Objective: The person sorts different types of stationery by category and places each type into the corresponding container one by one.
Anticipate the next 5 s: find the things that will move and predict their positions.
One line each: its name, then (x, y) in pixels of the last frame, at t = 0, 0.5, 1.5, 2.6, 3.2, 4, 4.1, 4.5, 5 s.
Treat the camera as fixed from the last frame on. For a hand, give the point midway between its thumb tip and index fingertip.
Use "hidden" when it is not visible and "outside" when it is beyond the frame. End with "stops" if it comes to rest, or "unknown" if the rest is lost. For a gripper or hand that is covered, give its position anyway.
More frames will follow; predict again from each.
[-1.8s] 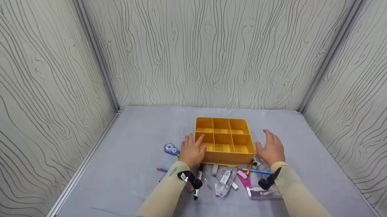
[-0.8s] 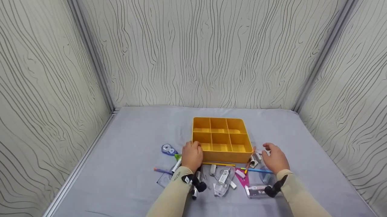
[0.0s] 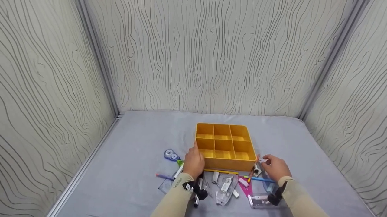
small white eraser: (263, 160) (263, 160) (244, 141) (221, 157) stops
small pale pink eraser: hidden hidden hidden (263, 161) (263, 161) (262, 160) (262, 161) (265, 158) (255, 144)
right hand: (267, 167) (265, 167) (247, 146) (229, 152) (260, 149) (268, 167) (267, 168) (270, 165) (260, 151)

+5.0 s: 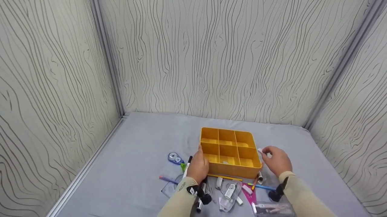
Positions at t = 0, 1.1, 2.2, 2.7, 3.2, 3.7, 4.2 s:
white rectangular eraser: (263, 178) (263, 178) (263, 178) (264, 179) (265, 183) (273, 163) (246, 157)
right hand: (265, 159) (240, 160) (270, 184) (267, 186) (271, 189) (278, 172) (252, 165)

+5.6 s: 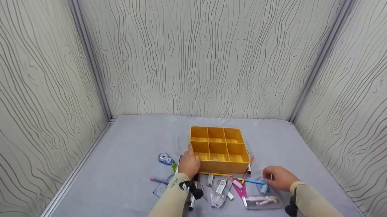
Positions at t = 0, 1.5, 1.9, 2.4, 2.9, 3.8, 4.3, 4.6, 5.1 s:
light blue eraser: (264, 189) (231, 157) (223, 160) (211, 158) stops
pink and white eraser: (238, 184) (238, 184) (238, 184) (238, 184) (237, 183) (233, 172) (222, 159) hidden hidden
right hand: (269, 185) (238, 164) (229, 163) (236, 169) (239, 189) (237, 178) (228, 165) (227, 163) (233, 181)

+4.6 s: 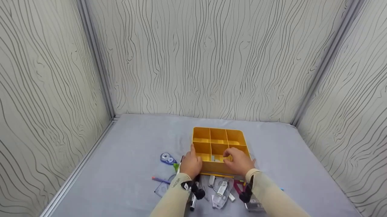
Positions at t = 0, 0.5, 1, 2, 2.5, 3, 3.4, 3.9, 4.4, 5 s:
slim white eraser: (232, 198) (232, 198) (232, 198) (224, 159) hidden hidden hidden hidden hidden hidden
clear rounded compass case: (222, 193) (222, 193) (222, 193) (222, 193) (222, 193) (222, 193) (222, 200) (219, 166) (225, 135) (225, 139)
right hand: (229, 164) (234, 183) (232, 200) (231, 162) (231, 163) (227, 203) (224, 206) (225, 162) (231, 136) (230, 142)

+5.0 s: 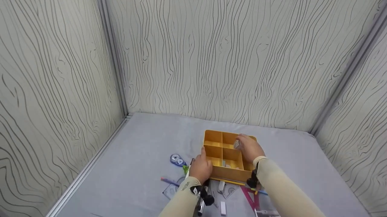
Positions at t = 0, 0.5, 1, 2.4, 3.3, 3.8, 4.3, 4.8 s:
clear rectangular compass case: (268, 214) hidden hidden hidden (238, 137) (233, 142) stops

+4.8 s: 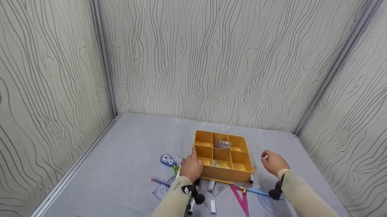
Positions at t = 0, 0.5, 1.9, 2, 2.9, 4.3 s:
white marker with black cap: (251, 179) (252, 179) (248, 142) (246, 140) (247, 152) (248, 145)
right hand: (264, 163) (255, 179) (256, 143) (258, 140) (248, 151) (254, 151)

